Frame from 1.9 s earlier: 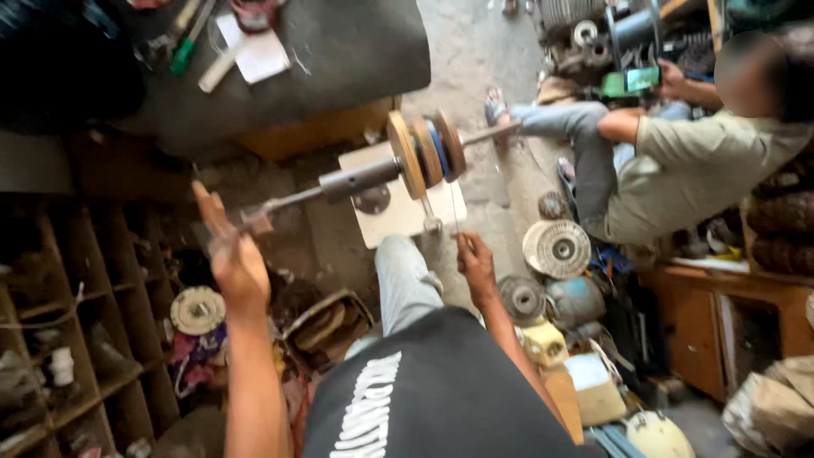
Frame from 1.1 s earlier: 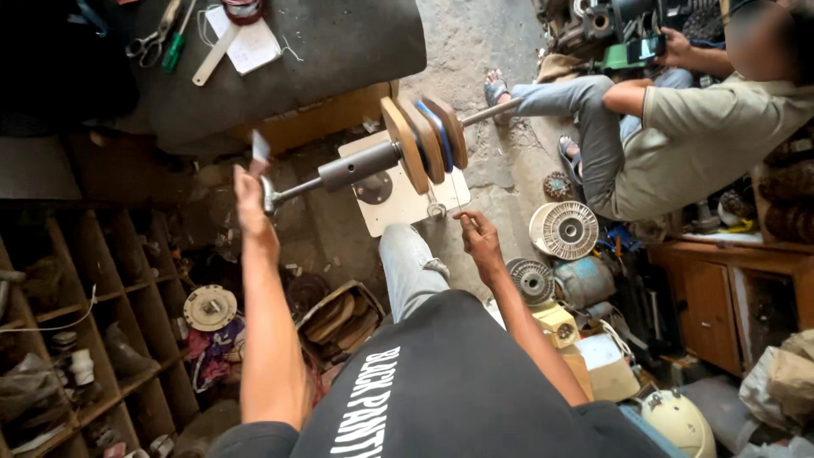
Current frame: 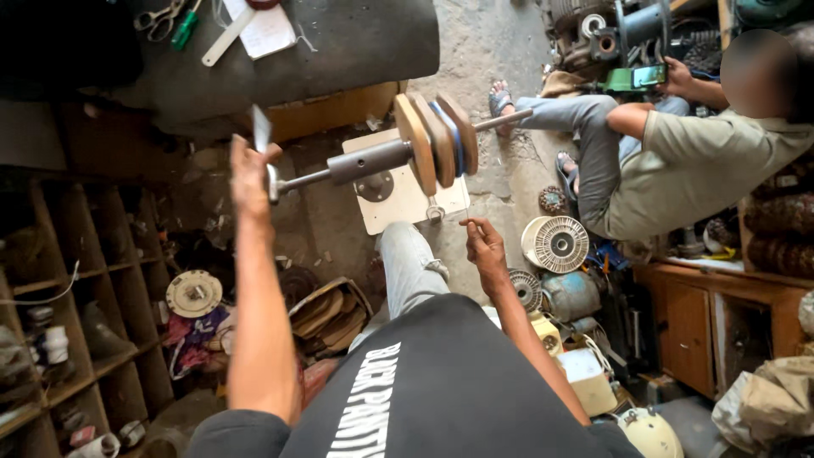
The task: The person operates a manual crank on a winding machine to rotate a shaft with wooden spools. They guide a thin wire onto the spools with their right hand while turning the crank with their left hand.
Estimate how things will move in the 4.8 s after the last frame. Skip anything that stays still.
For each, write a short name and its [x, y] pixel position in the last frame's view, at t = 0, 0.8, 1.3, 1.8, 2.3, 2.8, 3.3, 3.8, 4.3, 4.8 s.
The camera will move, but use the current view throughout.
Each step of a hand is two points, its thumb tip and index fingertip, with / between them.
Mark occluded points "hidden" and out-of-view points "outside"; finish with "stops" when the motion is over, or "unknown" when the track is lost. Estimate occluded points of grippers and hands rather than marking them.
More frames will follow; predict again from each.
metal crank handle: [267, 159] [279, 185] [281, 186] [285, 188] [288, 201] [283, 208] [270, 206] [234, 163] [287, 237] [267, 177]
shaft with wooden spools: [435, 140] [430, 131] [430, 143] [445, 133] [445, 141] [433, 149] [413, 136] [430, 132] [427, 140] [422, 142]
thin wire: [463, 204] [459, 204] [463, 205] [452, 200] [449, 208] [435, 186] [438, 189] [455, 213] stops
left hand: [254, 152]/[241, 135] [278, 187]/[275, 176] [305, 150]/[302, 134] [439, 155]/[456, 124] [433, 124]/[445, 142] [414, 107]/[433, 114] [273, 207]/[297, 213] [208, 175]/[183, 140] [275, 222]/[277, 210] [251, 159]/[273, 153]
right hand: [470, 227]/[461, 227] [470, 228]/[461, 224] [470, 255]/[468, 227] [458, 245]/[454, 220] [455, 248]/[453, 224] [442, 219]/[437, 187] [445, 225]/[440, 195] [470, 246]/[464, 240] [466, 234]/[461, 226] [467, 241]/[460, 237]

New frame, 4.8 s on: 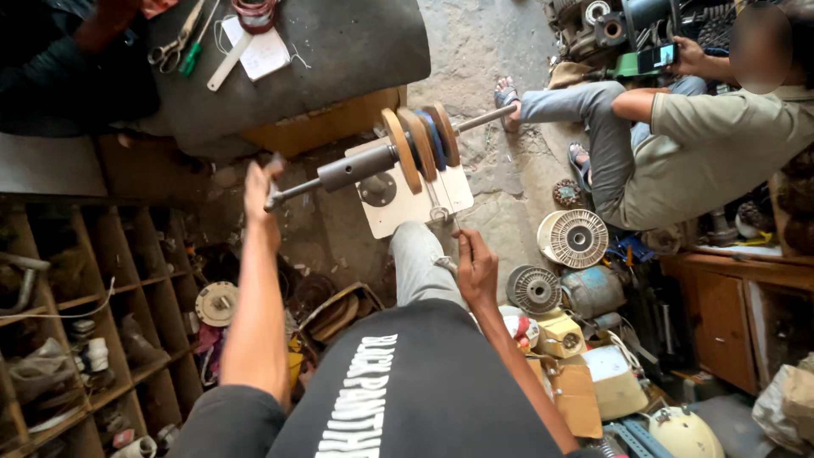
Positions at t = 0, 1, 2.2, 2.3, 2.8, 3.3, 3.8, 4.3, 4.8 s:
metal crank handle: [273, 186] [268, 178] [252, 220] [250, 166] [250, 191] [244, 224] [246, 236] [281, 233] [285, 245]
shaft with wooden spools: [421, 144] [420, 146] [426, 140] [422, 117] [419, 132] [419, 140] [415, 146] [436, 133] [427, 140]
thin wire: [449, 207] [444, 204] [448, 201] [447, 187] [448, 197] [445, 204] [444, 212] [455, 209] [449, 205]
left hand: [257, 169]/[278, 163] [266, 178]/[245, 162] [252, 208]/[246, 181] [238, 187]/[230, 162] [246, 205]/[241, 184] [237, 219]/[219, 190] [240, 215]/[225, 188] [265, 205]/[262, 196] [270, 222]/[271, 202]
right hand: [464, 237]/[458, 233] [454, 233]/[445, 233] [457, 221]/[450, 221] [457, 220]/[450, 221] [459, 226]/[449, 225] stops

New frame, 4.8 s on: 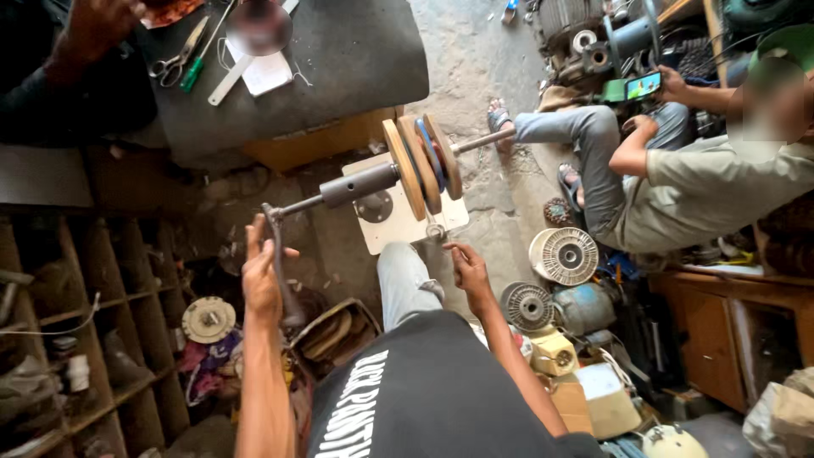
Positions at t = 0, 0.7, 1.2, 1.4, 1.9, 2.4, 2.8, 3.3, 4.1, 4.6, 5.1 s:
metal crank handle: [280, 265] [223, 186] [247, 214] [266, 198] [266, 192] [254, 180] [236, 225] [243, 218] [261, 193] [270, 209] [252, 193]
shaft with wooden spools: [422, 163] [415, 152] [416, 155] [417, 168] [420, 166] [420, 165] [418, 157] [413, 153] [417, 143] [412, 174] [409, 172]
thin wire: [444, 226] [440, 221] [441, 229] [443, 235] [444, 231] [443, 233] [441, 223] [439, 220] [437, 208] [434, 229] [434, 229]
left hand: [266, 243]/[266, 222] [221, 204]/[222, 178] [245, 225]/[224, 196] [248, 198]/[233, 182] [249, 196]/[227, 181] [245, 185]/[220, 167] [232, 222]/[222, 196] [242, 220]/[216, 193] [258, 185]/[251, 165] [253, 203]/[246, 189] [239, 202]/[231, 187]

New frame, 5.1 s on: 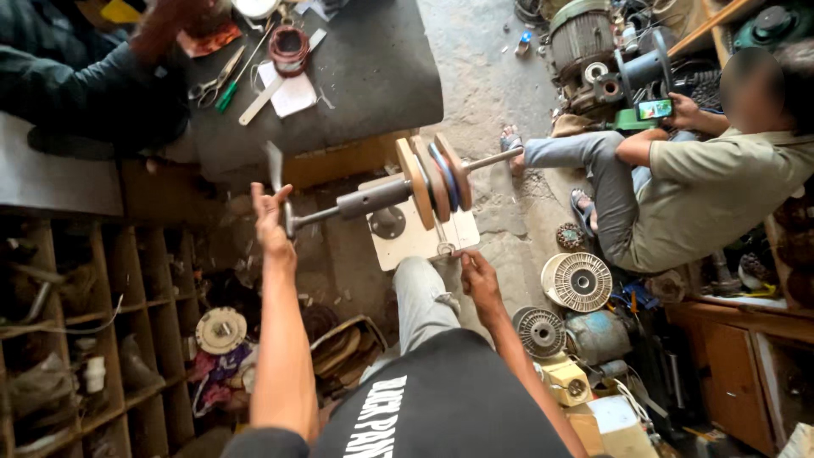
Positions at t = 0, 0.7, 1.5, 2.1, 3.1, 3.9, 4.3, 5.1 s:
metal crank handle: [281, 191] [288, 207] [252, 190] [272, 175] [298, 220] [301, 219] [286, 175] [299, 194]
shaft with wooden spools: [434, 178] [435, 159] [435, 151] [442, 158] [443, 172] [446, 157] [444, 163] [445, 179]
left hand: [268, 198]/[261, 184] [287, 204]/[289, 189] [242, 207]/[216, 184] [242, 185]/[214, 164] [302, 217]/[292, 201] [297, 229]/[307, 220] [280, 159]/[273, 141] [290, 178]/[277, 160]

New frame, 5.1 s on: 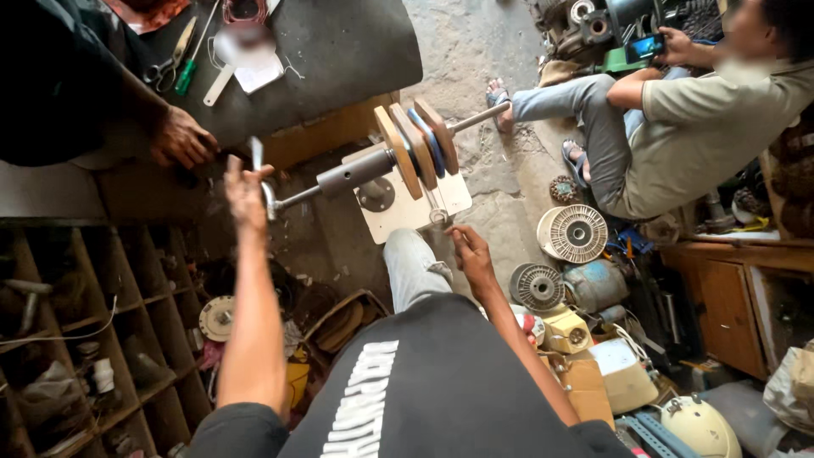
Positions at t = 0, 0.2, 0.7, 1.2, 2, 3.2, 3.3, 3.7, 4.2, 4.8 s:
metal crank handle: [263, 182] [271, 216] [261, 179] [221, 173] [256, 180] [227, 201] [234, 169] [251, 248] [260, 208] [268, 205]
shaft with wooden spools: [416, 146] [413, 135] [413, 141] [402, 125] [410, 145] [397, 130] [401, 136] [399, 134] [408, 137] [413, 140]
thin wire: [444, 207] [441, 207] [441, 203] [436, 203] [437, 203] [434, 201] [433, 200] [433, 202] [431, 190] [436, 193]
left hand: [250, 167]/[233, 148] [276, 221]/[284, 217] [240, 177]/[238, 164] [203, 195]/[188, 171] [241, 175]/[253, 164] [207, 188]/[221, 167] [225, 174]/[229, 158] [236, 213]/[230, 191] [261, 200]/[243, 183] [260, 190]/[248, 177]
right hand: [454, 234]/[447, 236] [451, 237]/[444, 239] [455, 228]/[447, 230] [450, 232]/[442, 234] [446, 226]/[439, 228] [446, 226]/[438, 228] [446, 226]/[438, 228] [447, 225]/[439, 226] [442, 214]/[434, 215] [448, 218]/[440, 219]

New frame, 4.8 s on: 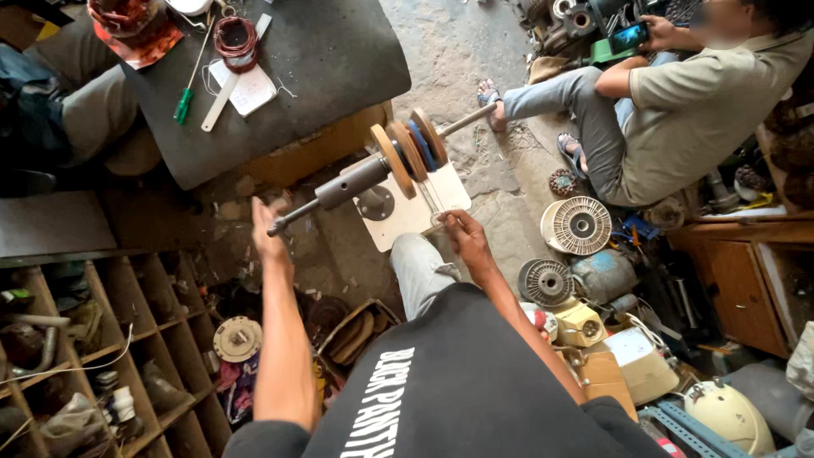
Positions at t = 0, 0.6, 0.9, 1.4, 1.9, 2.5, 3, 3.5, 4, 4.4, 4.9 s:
metal crank handle: [273, 224] [234, 173] [269, 222] [262, 215] [231, 218] [252, 262] [260, 227] [223, 184] [245, 258] [256, 221] [237, 194]
shaft with wooden spools: [408, 150] [402, 139] [402, 135] [403, 146] [396, 146] [404, 151] [399, 147] stops
thin wire: [435, 198] [440, 197] [438, 204] [439, 210] [436, 213] [440, 214] [435, 213] stops
left hand: [264, 211]/[252, 199] [227, 192]/[220, 173] [268, 234]/[271, 217] [246, 204]/[253, 193] [210, 222]/[203, 198] [239, 263]/[238, 241] [260, 225]/[264, 217] [222, 200]/[225, 183] [229, 258]/[233, 243] [256, 212]/[255, 200] [216, 183]/[217, 172]
right hand: [449, 222]/[441, 224] [455, 224]/[447, 228] [455, 232]/[447, 235] [456, 238]/[449, 242] [454, 237]/[446, 240] [455, 241]/[447, 244] [452, 240]/[444, 243] [452, 238]/[444, 240] [451, 239]/[444, 241] [451, 244]/[444, 245] [450, 245]/[443, 248]

